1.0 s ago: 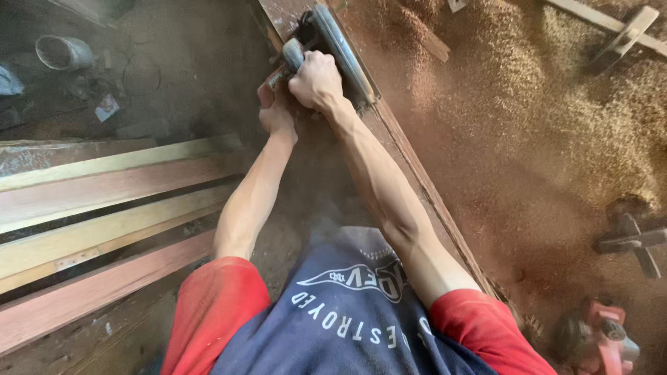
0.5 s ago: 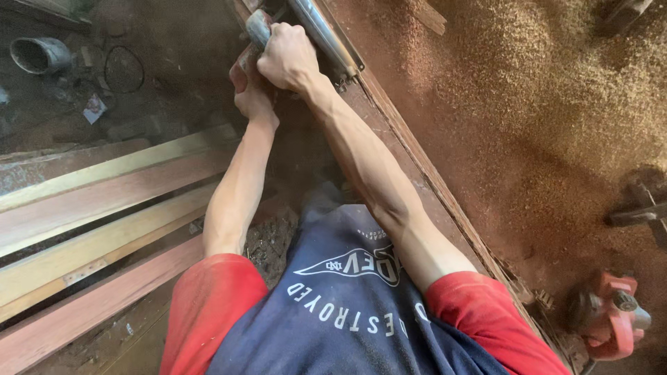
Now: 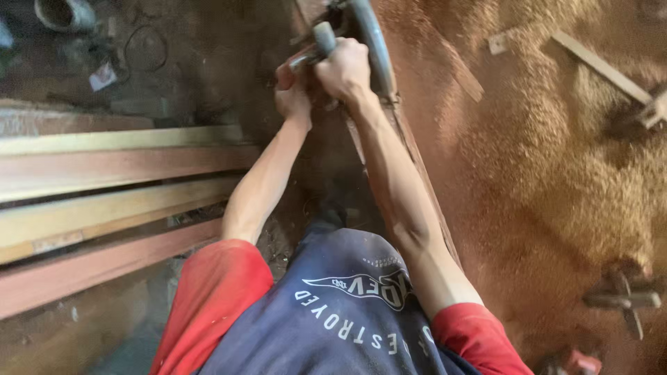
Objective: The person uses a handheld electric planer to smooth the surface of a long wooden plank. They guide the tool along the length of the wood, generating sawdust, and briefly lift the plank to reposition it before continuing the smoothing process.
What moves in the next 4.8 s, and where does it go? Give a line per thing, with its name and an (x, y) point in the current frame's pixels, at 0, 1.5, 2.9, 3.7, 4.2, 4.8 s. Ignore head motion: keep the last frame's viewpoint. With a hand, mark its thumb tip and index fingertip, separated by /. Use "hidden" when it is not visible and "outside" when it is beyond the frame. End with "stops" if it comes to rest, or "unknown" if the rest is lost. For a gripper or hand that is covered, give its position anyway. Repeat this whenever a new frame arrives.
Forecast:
red and grey handheld power saw: (339, 50) (323, 9) outside outside outside outside
left hand: (299, 63)/(301, 61) (309, 60)/(319, 66) (299, 24)/(309, 41) (295, 22)/(302, 32) (289, 18)/(292, 25) (285, 7)/(288, 13)
right hand: (328, 59)/(331, 53) outside outside outside outside outside

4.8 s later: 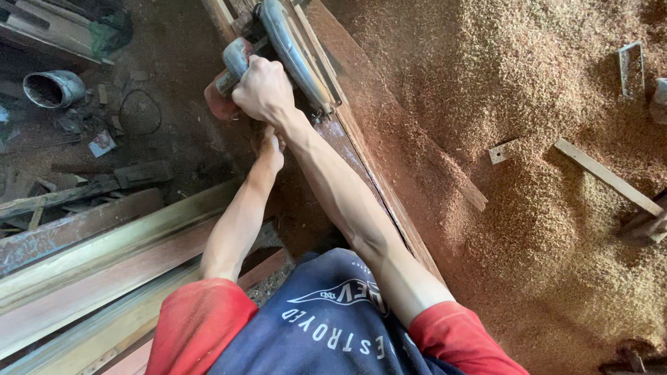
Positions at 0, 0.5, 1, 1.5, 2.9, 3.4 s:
red and grey handheld power saw: (269, 65) (262, 54) (252, 46) (246, 26) (312, 218) outside
left hand: (273, 120)/(277, 126) (265, 104)/(276, 111) (262, 91)/(277, 96) (256, 75)/(259, 75) (275, 311)/(277, 293) (308, 301)/(308, 293)
right hand: (251, 81)/(250, 75) (238, 59)/(239, 52) (229, 45)/(234, 53) (222, 24)/(230, 36) (306, 251)/(310, 222) outside

